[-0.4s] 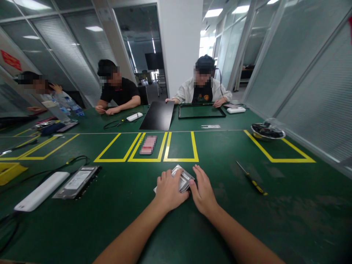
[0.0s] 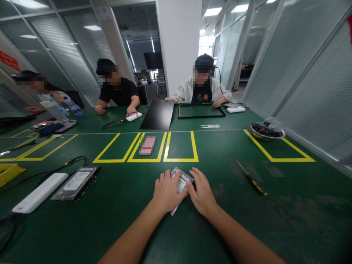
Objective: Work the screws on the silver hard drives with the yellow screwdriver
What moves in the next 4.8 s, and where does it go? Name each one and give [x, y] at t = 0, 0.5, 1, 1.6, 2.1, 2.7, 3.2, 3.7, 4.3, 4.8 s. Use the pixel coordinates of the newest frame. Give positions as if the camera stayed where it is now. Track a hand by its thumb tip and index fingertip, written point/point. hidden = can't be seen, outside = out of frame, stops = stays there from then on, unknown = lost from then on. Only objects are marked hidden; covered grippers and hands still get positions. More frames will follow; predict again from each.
silver hard drive: [180, 187] [181, 196] [186, 196] [187, 195] stops
left hand: [187, 188]/[181, 172] [178, 184]/[180, 175] [179, 182]/[183, 177] [178, 181]/[181, 174] [115, 171]/[114, 169] [95, 177]/[95, 176] [95, 177]/[96, 178] [96, 175]/[96, 178] [94, 175]/[98, 175] [94, 175]/[98, 175]
right hand: [189, 182]/[189, 171] [177, 210]/[178, 187] [174, 218]/[180, 184] [176, 216]/[182, 182] [176, 216]/[182, 181] unknown

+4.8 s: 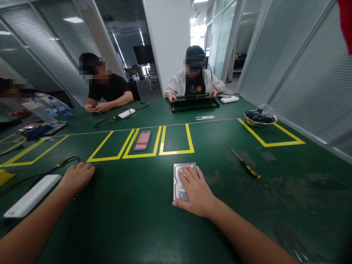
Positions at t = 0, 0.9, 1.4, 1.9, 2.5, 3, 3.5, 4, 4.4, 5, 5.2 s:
left hand: [88, 174]/[92, 173] [98, 171]/[94, 173] [143, 160]/[143, 167] [169, 159]/[171, 163] [171, 165]/[174, 165] [171, 163]/[173, 165] [171, 164]/[174, 164] [172, 163]/[173, 163] [171, 164]/[173, 166] [171, 165]/[174, 167] [172, 165]/[175, 167]

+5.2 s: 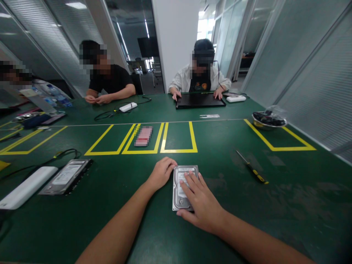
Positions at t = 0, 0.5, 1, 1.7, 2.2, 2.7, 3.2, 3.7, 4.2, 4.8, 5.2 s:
yellow and black screwdriver: [255, 172] [255, 172] [255, 172] [255, 172] [255, 172] [255, 172] [255, 169] [254, 168] [245, 155] [208, 142] [189, 145]
left hand: [174, 165]/[177, 167] [175, 165]/[175, 166] [175, 166]/[175, 168] [175, 166]/[175, 167] [175, 167]/[176, 165] [183, 177]/[180, 167] [183, 176]/[180, 168] [182, 176]/[177, 163] [183, 176]/[176, 161] [170, 167]/[175, 164] [174, 169]/[177, 165]
right hand: [180, 214]/[179, 183] [179, 213]/[179, 182] [180, 212]/[179, 182] [181, 211]/[180, 182] [184, 203]/[183, 179] [224, 167]/[225, 167] [254, 169]/[260, 171] [254, 168]/[259, 171] [243, 154]/[249, 150] [212, 134]/[209, 124] [192, 140]/[189, 132]

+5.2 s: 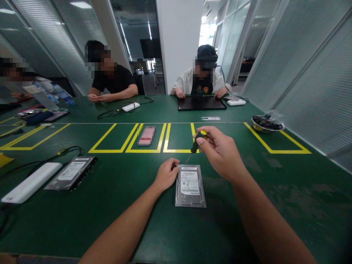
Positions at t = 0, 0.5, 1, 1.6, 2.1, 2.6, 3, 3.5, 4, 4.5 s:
yellow and black screwdriver: [196, 144] [189, 146] [184, 148] [183, 148] [183, 148] [182, 148] [180, 149] [179, 149] stops
right hand: [198, 140]/[195, 132] [188, 144]/[187, 137] [184, 147]/[182, 142] [184, 147]/[182, 142] [184, 147]/[182, 142] [183, 148]/[180, 140] [181, 148]/[178, 143] [179, 147]/[177, 144] [175, 148]/[174, 145] [178, 146]/[174, 144]

